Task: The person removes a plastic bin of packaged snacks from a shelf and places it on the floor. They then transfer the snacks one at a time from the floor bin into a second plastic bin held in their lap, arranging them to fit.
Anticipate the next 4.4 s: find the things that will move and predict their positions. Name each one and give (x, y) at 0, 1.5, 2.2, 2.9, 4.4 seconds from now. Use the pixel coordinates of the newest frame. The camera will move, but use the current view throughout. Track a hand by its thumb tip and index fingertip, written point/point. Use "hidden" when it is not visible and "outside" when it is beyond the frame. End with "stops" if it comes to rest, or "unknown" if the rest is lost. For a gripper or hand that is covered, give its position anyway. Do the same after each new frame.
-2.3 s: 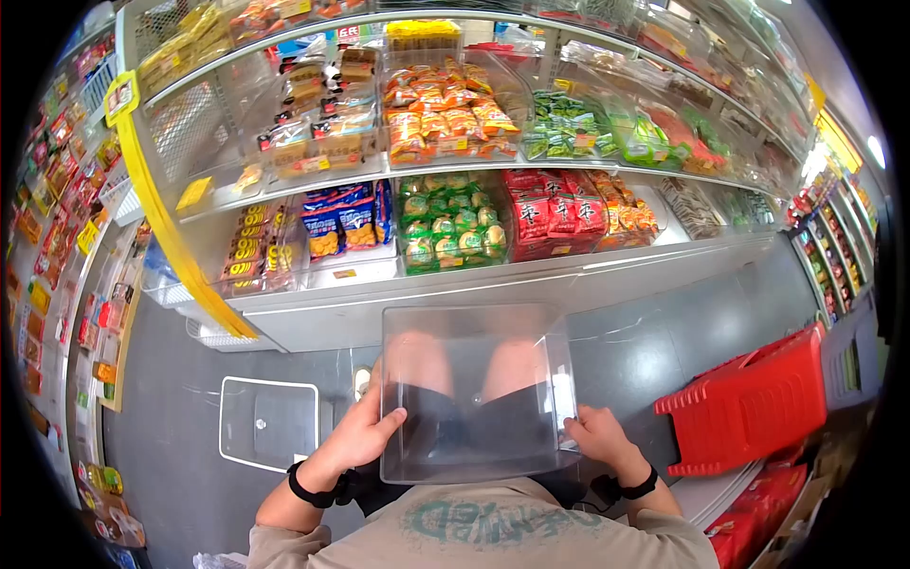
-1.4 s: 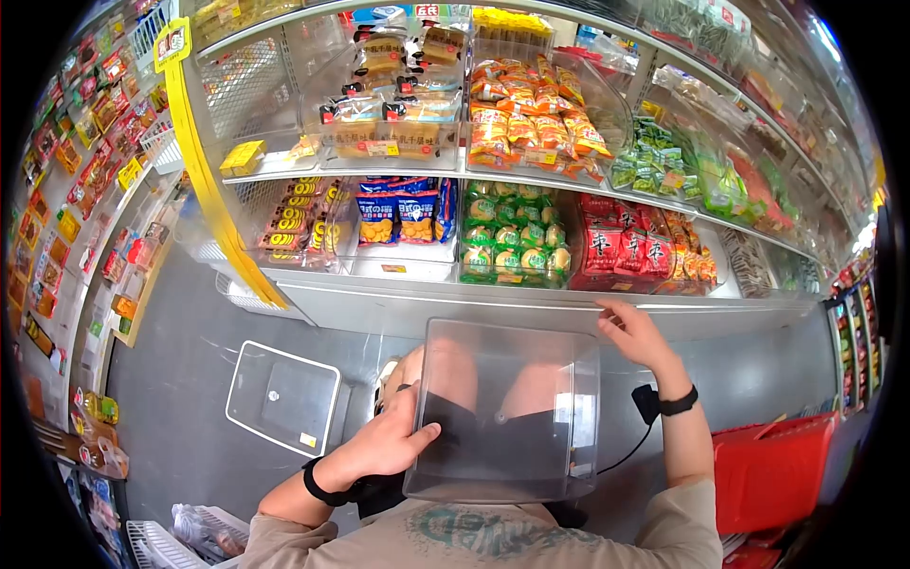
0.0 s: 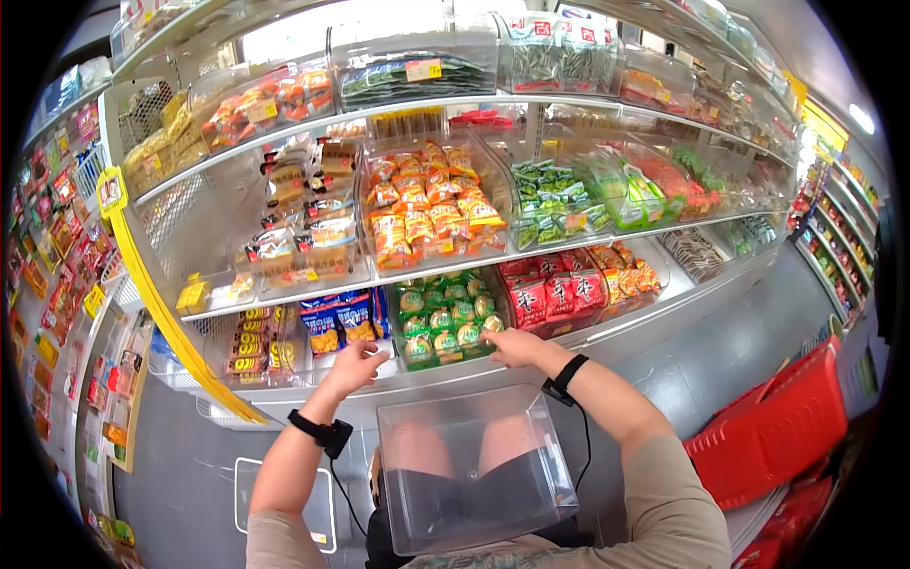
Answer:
clear bin of green snack packets: (448, 319) (441, 323) (447, 331) (452, 331) (478, 363)
left hand: (386, 354)/(377, 354) (401, 339)/(384, 345) (398, 350)/(388, 347) (404, 345)/(392, 368) (387, 356)/(393, 370)
right hand: (492, 356)/(481, 338) (489, 343)/(487, 345) (501, 366)/(500, 368) (502, 332)/(520, 337) (557, 329)/(562, 339)

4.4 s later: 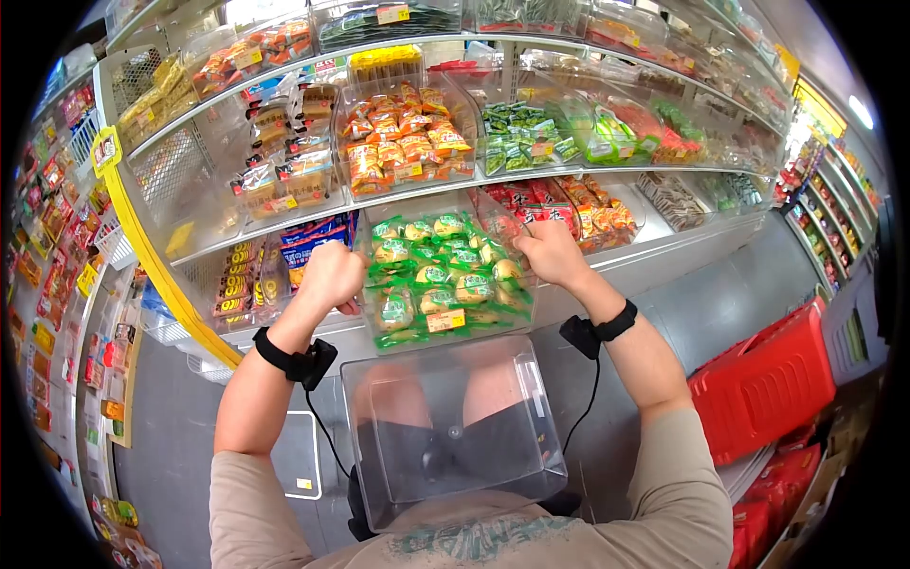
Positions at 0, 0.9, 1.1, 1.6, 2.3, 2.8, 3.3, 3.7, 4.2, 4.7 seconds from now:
clear bin of green snack packets: (442, 270) (459, 294) (462, 294) (542, 262) (637, 378) (614, 410) (598, 432) (586, 437) stops
green-wrapped pastry packet: hidden hidden hidden hidden hidden hidden hidden hidden (583, 405) (605, 394)
left hand: (356, 265)/(362, 281) (365, 281)/(365, 303) (368, 284)/(354, 313) (447, 272)/(431, 282) (606, 398)/(586, 409) (598, 424)/(575, 428) (641, 355)/(635, 369) (564, 208)/(563, 228) (344, 285)/(337, 328) (356, 366)/(355, 375)
right hand: (520, 240)/(526, 253) (554, 254)/(566, 267) (564, 257)/(577, 275) (643, 256)/(638, 270) (682, 397)/(681, 407) (643, 434)/(641, 442) (628, 453)/(625, 461) (612, 466)/(611, 472) (578, 413)/(586, 398) (599, 396)/(611, 391)

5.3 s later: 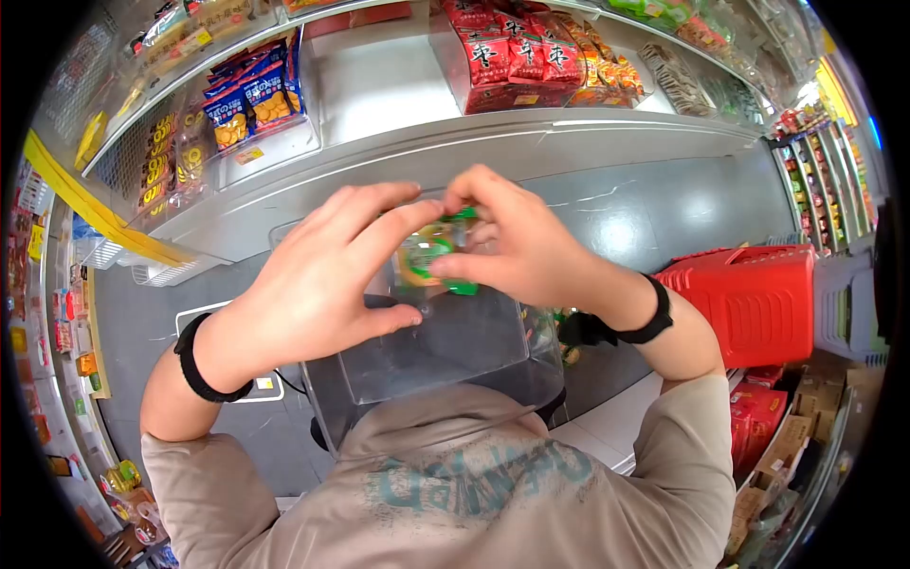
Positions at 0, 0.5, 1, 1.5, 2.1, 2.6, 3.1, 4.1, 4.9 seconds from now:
empty clear plastic bin: (424, 324) (424, 324) (424, 324) (431, 299) (438, 291) (437, 301) (449, 227) (412, 259) (403, 264)
green-wrapped pastry packet: (435, 256) (365, 276) (352, 266) (258, 144) (392, 104) (383, 112) stops
left hand: (404, 308)/(430, 209) (354, 297)/(365, 256) (360, 267)/(394, 239) (262, 139)/(272, 96) (398, 97)/(389, 75) (334, 399)/(341, 357) (246, 163)/(276, 109) (332, 219)/(364, 245) (343, 233)/(355, 249)
right hand: (441, 265)/(451, 211) (612, 190)/(607, 192) (549, 268)/(554, 270) (563, 241)/(545, 208) (544, 254)/(547, 213) (569, 346)/(568, 282) (714, 204)/(616, 153) (454, 210)/(467, 227) (441, 227)/(458, 234)

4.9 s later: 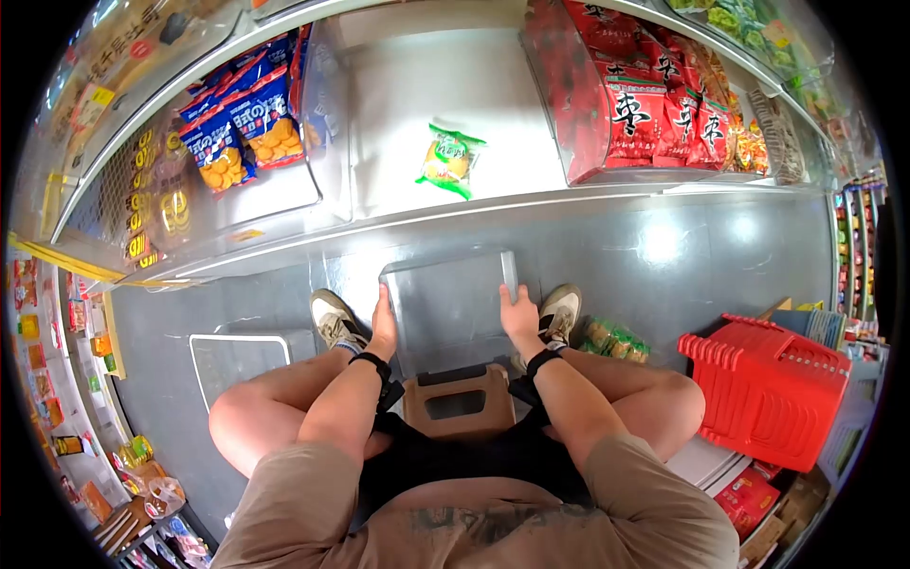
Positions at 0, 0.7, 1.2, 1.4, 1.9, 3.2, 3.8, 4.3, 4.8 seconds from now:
empty clear plastic bin: (449, 313) (453, 314) (475, 317) (512, 373) (587, 517) (522, 456) stops
green-wrapped pastry packet: hidden hidden hidden hidden hidden (629, 357) (659, 370) (688, 383) (730, 383)
left hand: (381, 284)/(394, 292) (396, 289)/(395, 298) (430, 280)/(401, 289) (442, 362)/(416, 359) outside/(367, 558) (421, 563)/(422, 518) (233, 368)/(245, 350) (328, 355)/(340, 357) (335, 366)/(337, 379)
right hand: (502, 288)/(519, 290) (503, 293)/(519, 297) (542, 281)/(555, 298) (616, 319)/(609, 342) (736, 513)/(708, 441) (624, 368)/(633, 354) (636, 375)/(639, 363) (680, 381)/(693, 365) (715, 389)/(737, 367)

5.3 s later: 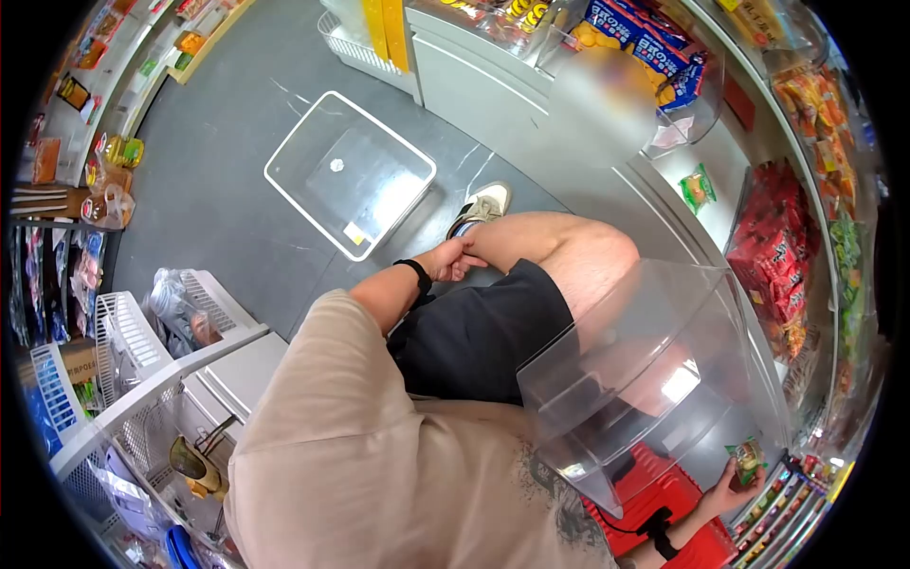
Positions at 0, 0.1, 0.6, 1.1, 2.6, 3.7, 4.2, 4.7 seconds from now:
green-wrapped pastry packet: (745, 459) (741, 457) (746, 458) (747, 444) (647, 291) (660, 288) stops
green-wrapped pastry packet: hidden hidden hidden hidden (618, 418) (708, 437) (665, 339) (645, 312)
left hand: (473, 237)/(483, 259) (472, 238)/(484, 262) (473, 234)/(482, 261) (473, 238)/(478, 257) (641, 402)/(661, 357) (689, 480)/(743, 457) (668, 364)/(702, 352) (639, 353)/(670, 330)
right hand: (736, 463)/(760, 463) (732, 458)/(756, 457) (736, 462)/(759, 463) (722, 456)/(769, 437) (614, 419)/(626, 415) (715, 462)/(739, 439) (740, 441)/(740, 429) (638, 415)/(635, 420)

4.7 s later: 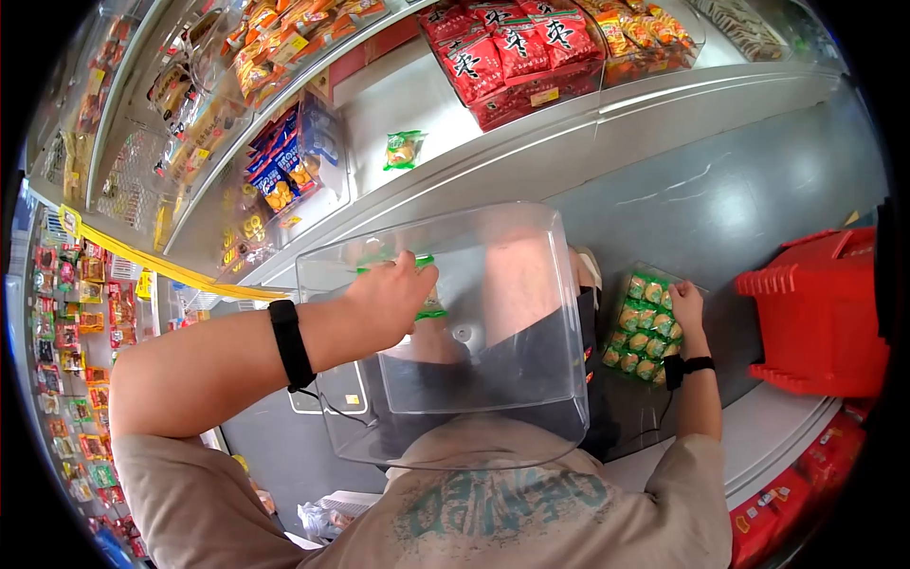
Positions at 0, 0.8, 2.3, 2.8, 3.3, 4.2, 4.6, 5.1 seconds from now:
green-wrapped pastry packet: (674, 294) (685, 302) (454, 309) (478, 276) (486, 273) (467, 275) (433, 282) (443, 280)
green-wrapped pastry packet: hidden hidden hidden hidden (682, 305) (698, 300) (496, 300) (525, 290)
left hand: (408, 332)/(415, 288) (434, 353)/(454, 291) (381, 355)/(412, 332) (431, 354)/(453, 317) (473, 347)/(492, 305) (465, 362)/(466, 315) (481, 373)/(476, 304) (511, 333)/(517, 280)
right hand: (671, 284)/(677, 289) (674, 310)/(688, 303) (466, 348)/(457, 316) (713, 285)/(713, 288) (672, 306)/(683, 303) (689, 323)/(738, 293) (497, 305)/(496, 274) (520, 311)/(526, 279)

